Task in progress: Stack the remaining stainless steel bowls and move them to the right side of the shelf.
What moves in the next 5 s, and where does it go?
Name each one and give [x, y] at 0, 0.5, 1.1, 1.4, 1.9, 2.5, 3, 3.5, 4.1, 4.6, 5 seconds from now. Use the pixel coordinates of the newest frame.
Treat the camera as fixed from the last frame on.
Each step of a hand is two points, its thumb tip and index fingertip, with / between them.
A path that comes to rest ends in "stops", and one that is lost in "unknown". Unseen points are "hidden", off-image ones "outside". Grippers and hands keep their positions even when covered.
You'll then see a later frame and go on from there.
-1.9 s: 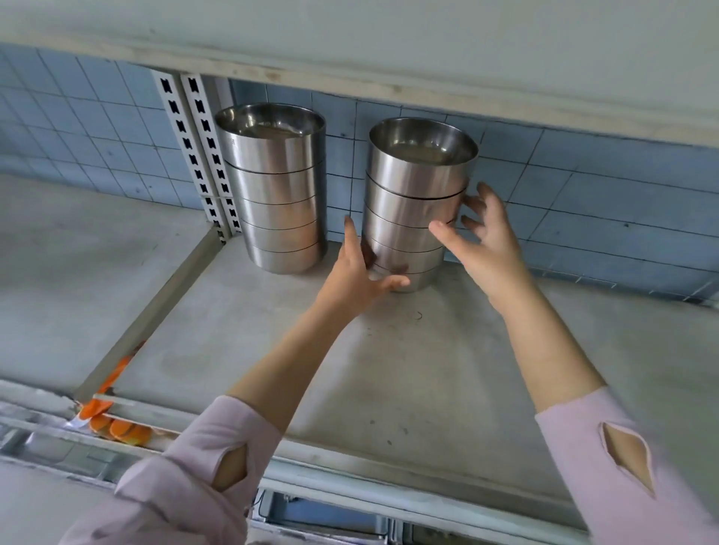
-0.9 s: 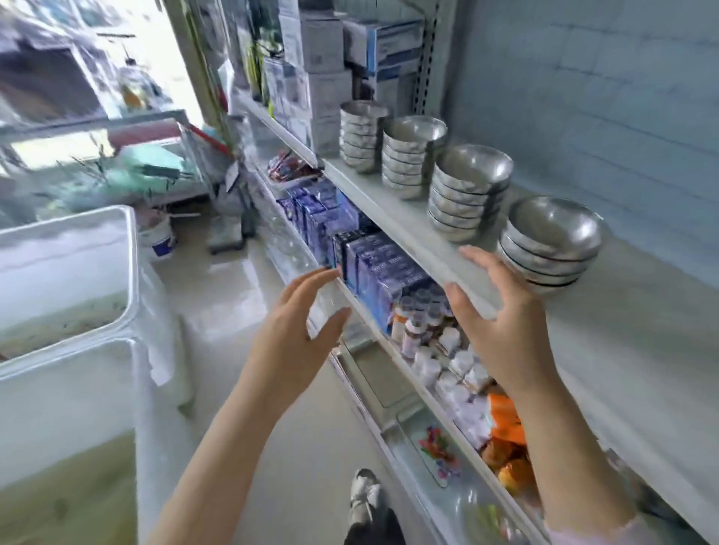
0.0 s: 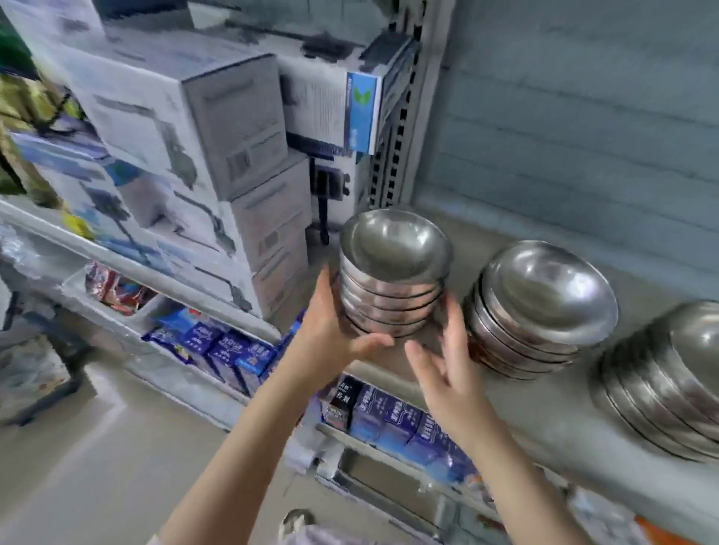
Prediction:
stack of small steel bowls: [392, 273] [378, 270] [513, 378] outside hidden hidden hidden outside outside outside outside
left hand: [399, 338]/[345, 265] [377, 346]/[349, 257] [450, 461]/[438, 305] outside unknown
right hand: [405, 341]/[443, 286] [402, 282]/[434, 249] [573, 482]/[629, 385] unknown

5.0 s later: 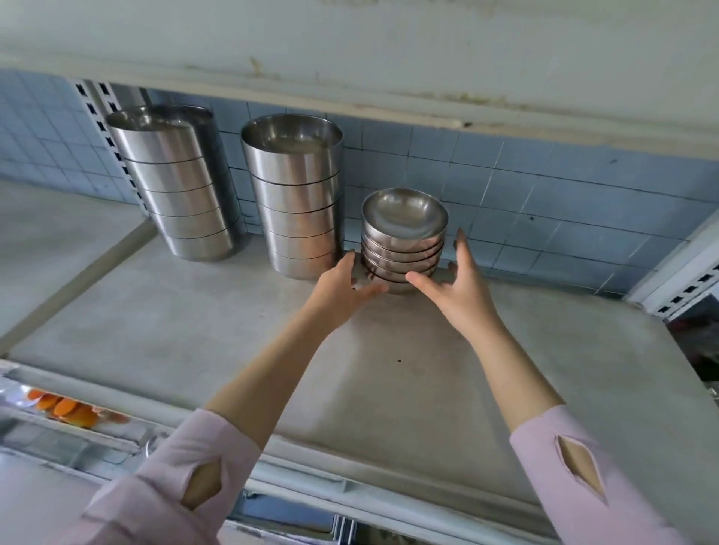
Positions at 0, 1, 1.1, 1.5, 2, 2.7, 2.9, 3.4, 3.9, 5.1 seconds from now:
left hand: [388, 287]/[354, 253] outside outside outside outside outside outside outside outside outside
right hand: [406, 272]/[459, 228] outside outside outside outside outside outside outside outside outside

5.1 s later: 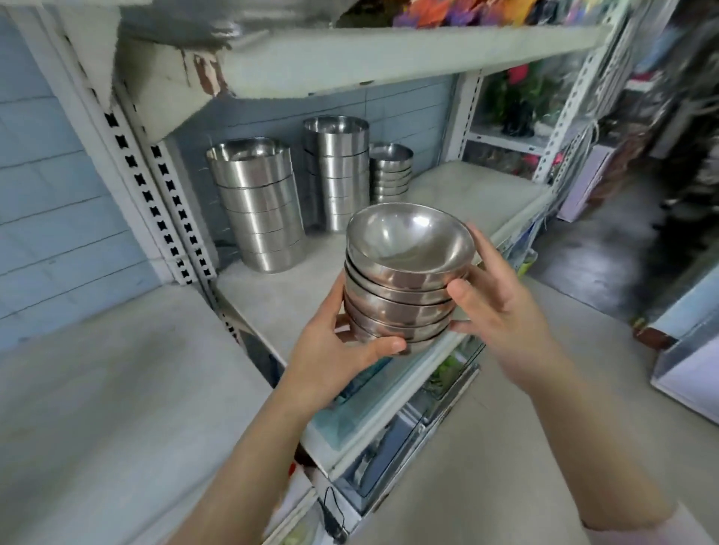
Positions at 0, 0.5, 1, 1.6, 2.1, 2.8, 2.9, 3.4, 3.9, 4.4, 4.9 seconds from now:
stack of small steel bowls: [404, 278] [504, 205] [476, 179] [451, 167] [446, 168] [447, 168] [447, 168] [447, 168] [424, 157] stops
left hand: [413, 344]/[368, 267] [522, 241]/[480, 210] [489, 207]/[458, 183] [461, 177]/[436, 165] [465, 174]/[433, 166] [464, 177]/[430, 163] [460, 173]/[435, 160] [463, 190]/[436, 167] [449, 169]/[410, 165] [458, 203]/[438, 199] [480, 421]/[449, 422]
right hand: [451, 286]/[468, 219] [551, 192]/[549, 154] [510, 166]/[508, 138] [476, 152]/[472, 130] [472, 154]/[460, 136] [482, 146]/[459, 130] [479, 147]/[456, 130] [482, 148]/[457, 136] [450, 145]/[437, 129] [469, 177]/[459, 167] [432, 316]/[401, 299]

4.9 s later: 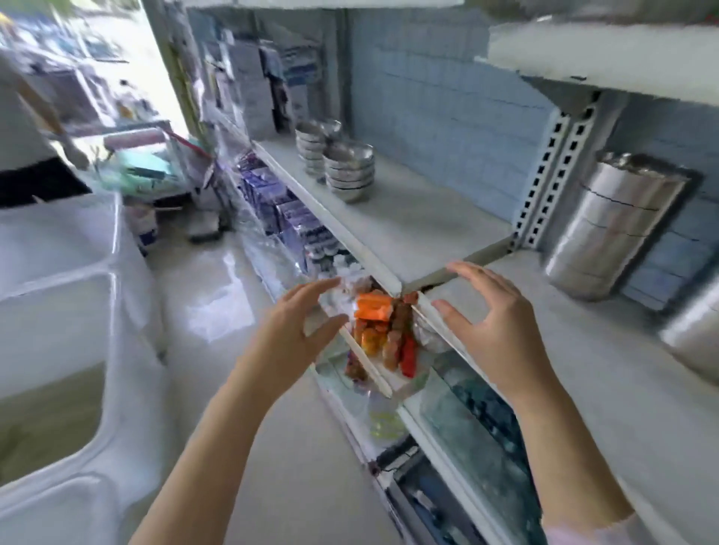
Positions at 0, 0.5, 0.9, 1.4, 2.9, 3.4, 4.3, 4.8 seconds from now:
stack of small steel bowls: [316, 147] [316, 147] [316, 147] [317, 141] [260, 105] [255, 131] [495, 313] outside
left hand: [343, 321]/[341, 284] [254, 212]/[245, 192] [276, 166]/[265, 148] [300, 163]/[315, 148] [249, 136]/[279, 114] [234, 172]/[289, 141] [435, 340]/[533, 308] outside
right hand: [436, 303]/[444, 268] [324, 184]/[332, 159] [315, 126]/[324, 106] [304, 121]/[322, 103] [249, 108]/[280, 87] [225, 129]/[275, 114] [470, 334]/[581, 358] unknown

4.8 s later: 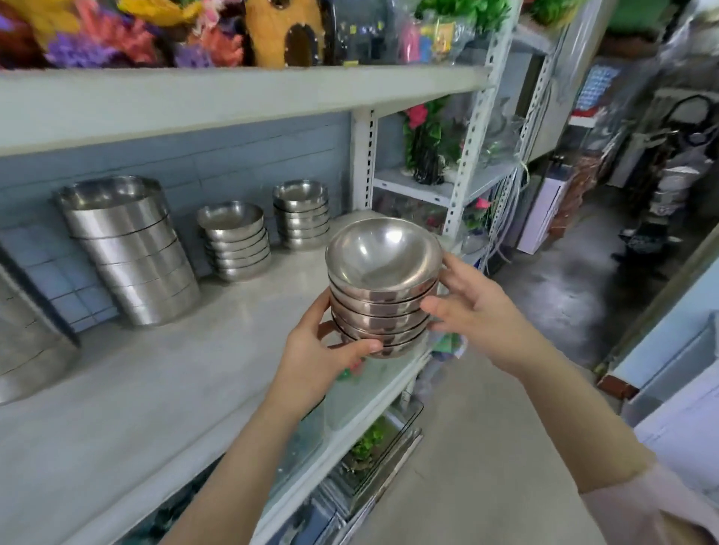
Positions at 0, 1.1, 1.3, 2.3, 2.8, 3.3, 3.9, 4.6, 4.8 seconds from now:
stack of small steel bowls: [382, 285] [373, 213] [369, 204] [351, 192] stops
left hand: [376, 347]/[346, 289] [378, 245]/[352, 224] [375, 233]/[350, 215] [363, 220]/[337, 225] [318, 307]/[288, 301] outside unknown
right hand: [422, 303]/[422, 246] [392, 223]/[388, 190] [389, 212]/[379, 190] [374, 194]/[365, 186] [344, 245]/[327, 233] outside unknown

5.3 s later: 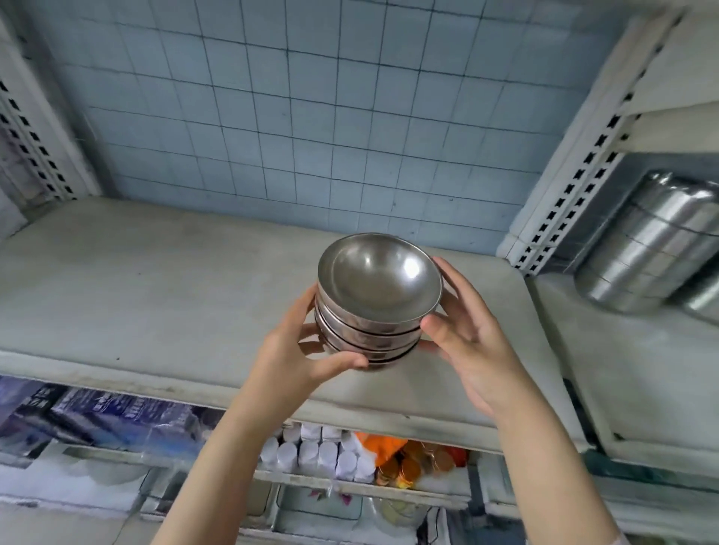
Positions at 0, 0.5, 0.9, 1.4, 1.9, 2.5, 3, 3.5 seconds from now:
stack of small steel bowls: [376, 300] [686, 396] outside outside outside outside outside outside
left hand: [370, 363]/[334, 286] outside/[627, 356] outside outside outside outside outside outside
right hand: [414, 322]/[428, 261] outside outside outside outside outside outside outside

